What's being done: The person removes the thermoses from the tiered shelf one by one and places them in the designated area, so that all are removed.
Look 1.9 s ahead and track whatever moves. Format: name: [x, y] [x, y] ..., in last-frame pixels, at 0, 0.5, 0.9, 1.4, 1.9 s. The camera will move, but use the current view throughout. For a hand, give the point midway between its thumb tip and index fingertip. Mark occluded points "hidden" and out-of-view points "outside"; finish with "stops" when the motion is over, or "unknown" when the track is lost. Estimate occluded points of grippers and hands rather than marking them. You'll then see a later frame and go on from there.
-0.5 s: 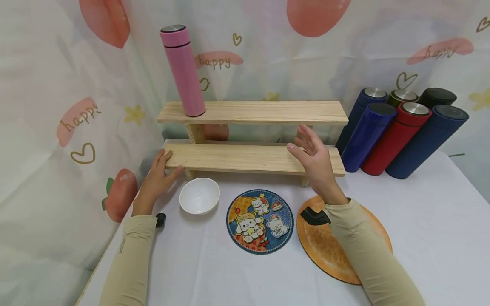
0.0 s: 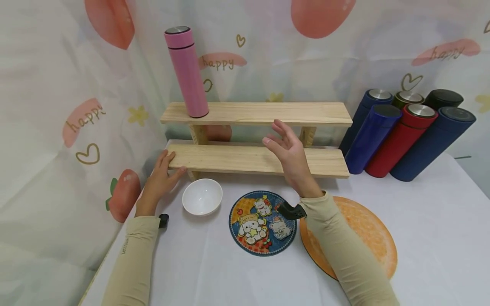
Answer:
right hand: [279, 130] [251, 116] [234, 104] [212, 90] [195, 74]

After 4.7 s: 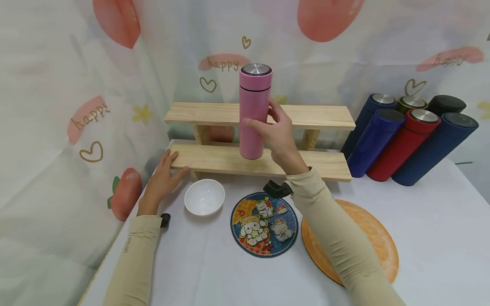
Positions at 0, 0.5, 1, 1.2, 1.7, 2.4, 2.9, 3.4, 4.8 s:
pink thermos: [254, 112] [277, 123] [303, 130] [315, 131] [349, 130] [388, 135] [397, 143] [389, 149] [379, 160]
right hand: [261, 108] [285, 120] [310, 125] [322, 126] [355, 127] [394, 130] [403, 138] [396, 144] [387, 157]

